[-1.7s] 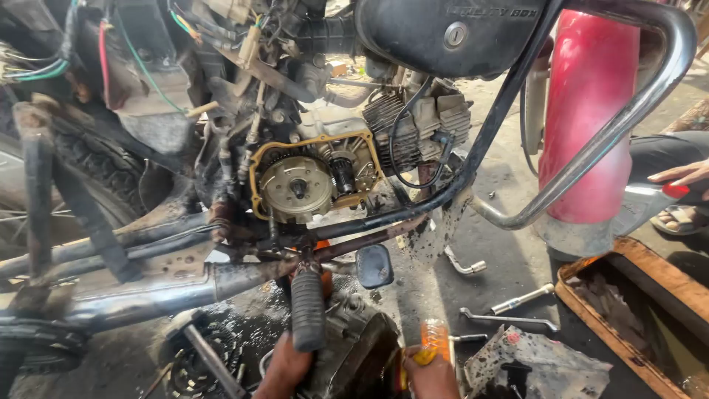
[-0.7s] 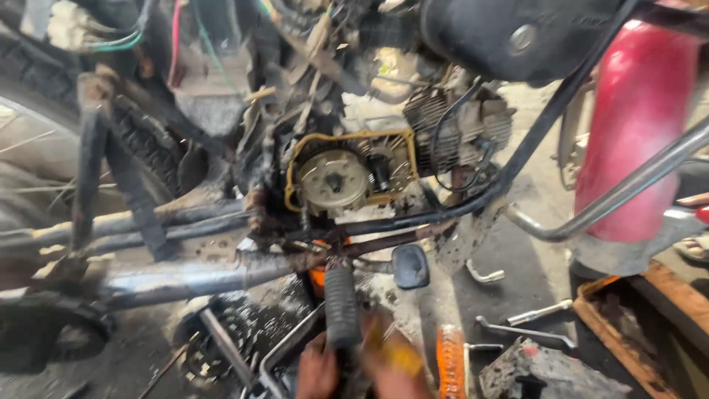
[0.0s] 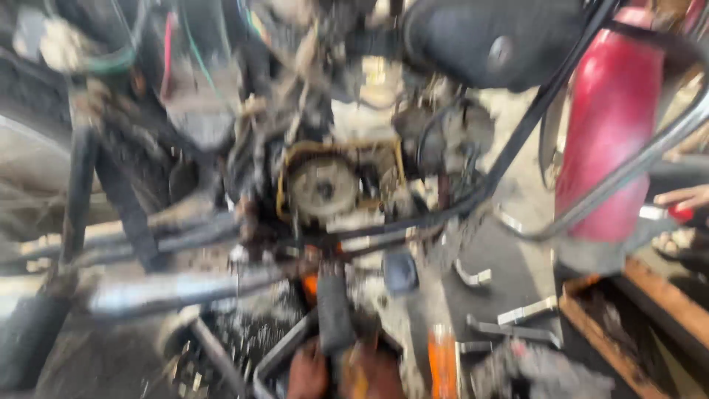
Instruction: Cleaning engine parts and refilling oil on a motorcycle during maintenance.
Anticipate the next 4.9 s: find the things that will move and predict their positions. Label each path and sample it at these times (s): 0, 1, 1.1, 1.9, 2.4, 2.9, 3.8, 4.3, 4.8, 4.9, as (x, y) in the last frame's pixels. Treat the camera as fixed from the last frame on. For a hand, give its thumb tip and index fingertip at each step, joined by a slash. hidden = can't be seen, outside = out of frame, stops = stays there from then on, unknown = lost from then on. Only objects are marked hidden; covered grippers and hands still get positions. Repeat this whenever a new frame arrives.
yellow-handled paintbrush: (357, 371) (371, 329) (374, 321) (369, 392) outside outside (400, 373) outside (375, 395) outside
dark metal clutch cover: (337, 375) (356, 387) (354, 374) (354, 361) (348, 360) (345, 364) (339, 388) (339, 383) outside outside
left hand: (319, 342)/(325, 337) (332, 366)/(328, 352) (327, 367)/(328, 353) (328, 365)/(329, 359) (319, 356)/(328, 357) (318, 362)/(317, 365) (320, 322)/(329, 339) (321, 330)/(329, 333) (322, 331)/(326, 333) (323, 332)/(319, 333)
right hand: (362, 331)/(366, 322) (362, 341)/(361, 325) (371, 331)/(365, 313) (369, 375)/(361, 351) outside/(337, 388) (358, 385)/(363, 354) (376, 365)/(379, 342) outside/(344, 389) outside/(351, 383) outside

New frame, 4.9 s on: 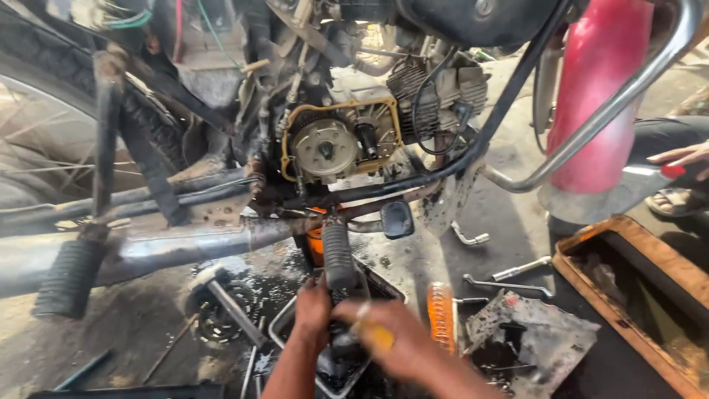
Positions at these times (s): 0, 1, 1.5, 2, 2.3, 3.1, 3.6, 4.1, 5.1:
yellow-handled paintbrush: (366, 329) (380, 297) (406, 333) (375, 306) (367, 301) (380, 339) (361, 347) (354, 346) (395, 319)
dark metal clutch cover: (345, 332) (334, 320) (333, 342) (319, 334) (320, 329) (332, 324) (323, 329) (318, 327) (326, 330)
left hand: (324, 275)/(320, 277) (308, 263)/(311, 272) (296, 307)/(289, 291) (281, 311)/(285, 309) (280, 303)/(289, 303) (281, 321)/(292, 313) (275, 340)/(284, 334) (293, 301)/(302, 299) (280, 325)/(283, 326)
right hand: (359, 339)/(333, 320) (368, 307)/(363, 282) (391, 323)/(388, 301) (374, 322)/(357, 301) (370, 313)/(355, 297) (372, 325)/(361, 304) (359, 317)/(348, 291) (347, 331)/(340, 305) (376, 316)/(380, 299)

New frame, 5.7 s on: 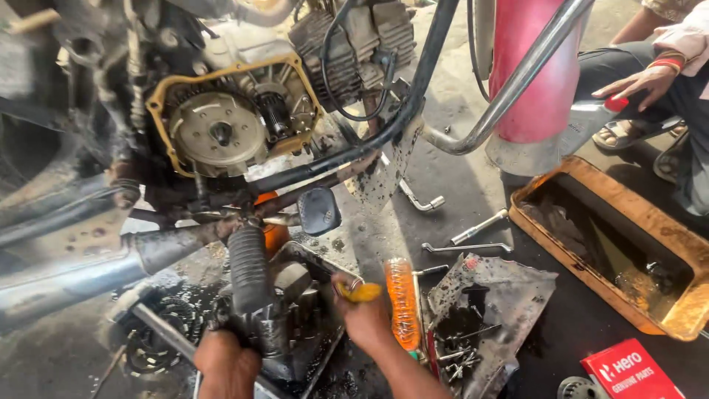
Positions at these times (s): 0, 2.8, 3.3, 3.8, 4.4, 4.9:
yellow-handled paintbrush: (353, 292) (323, 348) (375, 289) (371, 286) (271, 340) (399, 286)
dark metal clutch cover: (277, 327) hidden hidden hidden (257, 354) (284, 322)
right hand: (338, 300)/(334, 281) (311, 338)/(318, 319) (363, 281)/(367, 269) (354, 283)/(354, 274) (273, 334)/(267, 305) (367, 287)/(366, 276)

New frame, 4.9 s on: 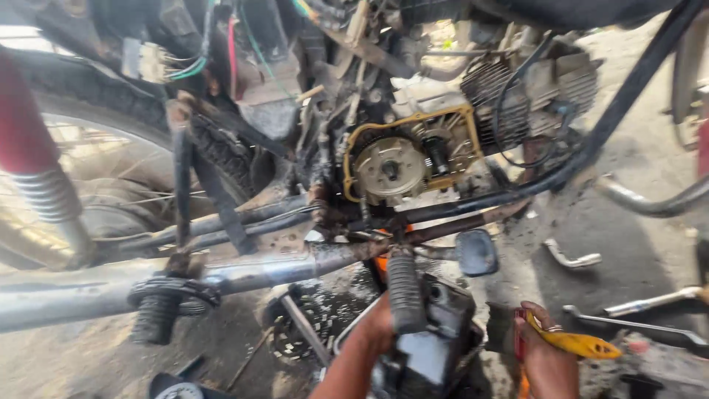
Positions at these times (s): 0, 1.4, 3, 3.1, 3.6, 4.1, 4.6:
yellow-handled paintbrush: (548, 337) (440, 334) hidden hidden (492, 350) (471, 333) (455, 323)
dark metal clutch cover: (430, 338) (375, 317) (424, 321) (425, 321) (447, 323) (446, 346) (435, 337)
left hand: (424, 304)/(424, 299) (352, 272)/(360, 281) (413, 261)/(417, 257) (415, 258)/(417, 254) (426, 284)/(429, 267) (416, 296)/(402, 267) (412, 298)/(418, 292)
right hand: (510, 328)/(509, 317) (421, 332)/(422, 317) (455, 391)/(446, 383) (457, 386)/(449, 379) (476, 332)/(485, 315) (467, 355)/(443, 313) (452, 350)/(423, 316)

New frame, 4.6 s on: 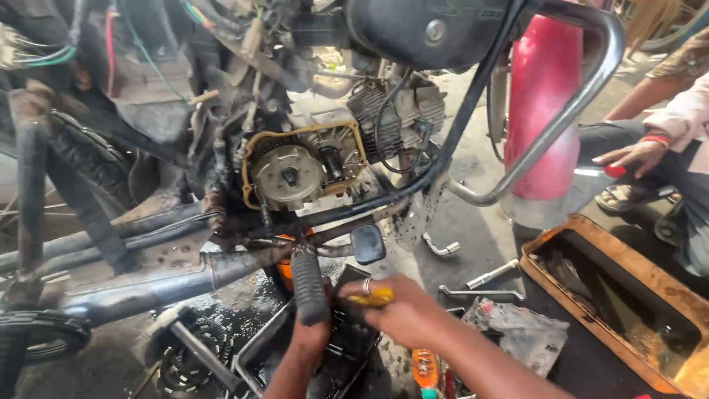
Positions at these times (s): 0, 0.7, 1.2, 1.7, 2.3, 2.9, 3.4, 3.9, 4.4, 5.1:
yellow-handled paintbrush: (366, 297) (367, 302) (379, 283) (371, 297) (377, 298) (374, 323) (380, 313) (373, 307) (378, 298) (375, 305)
dark metal clutch cover: (347, 321) (351, 332) (345, 332) (332, 348) (324, 351) (325, 352) (338, 355) (340, 358) (341, 355) (335, 365)
left hand: (324, 290)/(329, 284) (320, 282)/(316, 268) (326, 296)/(328, 284) (306, 313)/(308, 309) (299, 325)/(305, 318) (312, 311)/(311, 312) (317, 306)/(320, 309) (320, 307)/(323, 299) (318, 305)/(319, 304) (318, 311)/(315, 312)
right hand: (365, 321)/(339, 296) (367, 318)/(342, 293) (372, 307)/(354, 284) (363, 315)/(347, 287) (370, 302)/(366, 280) (370, 330)/(363, 300) (379, 324)/(367, 297) (376, 318)/(358, 295) (381, 315)/(364, 298) (377, 317)/(360, 293)

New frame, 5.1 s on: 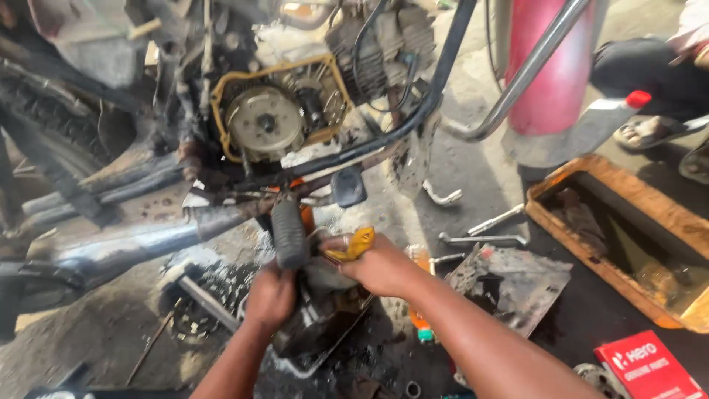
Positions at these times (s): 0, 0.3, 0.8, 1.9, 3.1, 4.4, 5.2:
yellow-handled paintbrush: (346, 250) (361, 261) (354, 254) (356, 263) (370, 245) (352, 258) (359, 255)
dark metal clutch cover: (316, 310) (313, 312) (317, 313) (307, 308) (308, 301) (296, 305) (294, 304)
left hand: (295, 259)/(295, 261) (304, 266)/(294, 262) (297, 268)/(289, 269) (273, 270)/(275, 272) (274, 267)/(268, 266) (251, 283)/(252, 278) (252, 274)/(247, 270)
right hand: (347, 262)/(331, 240) (351, 269)/(344, 250) (351, 267)/(341, 252) (353, 268)/(347, 249) (351, 262)/(347, 250) (348, 258)/(348, 260) (351, 263)/(344, 258)

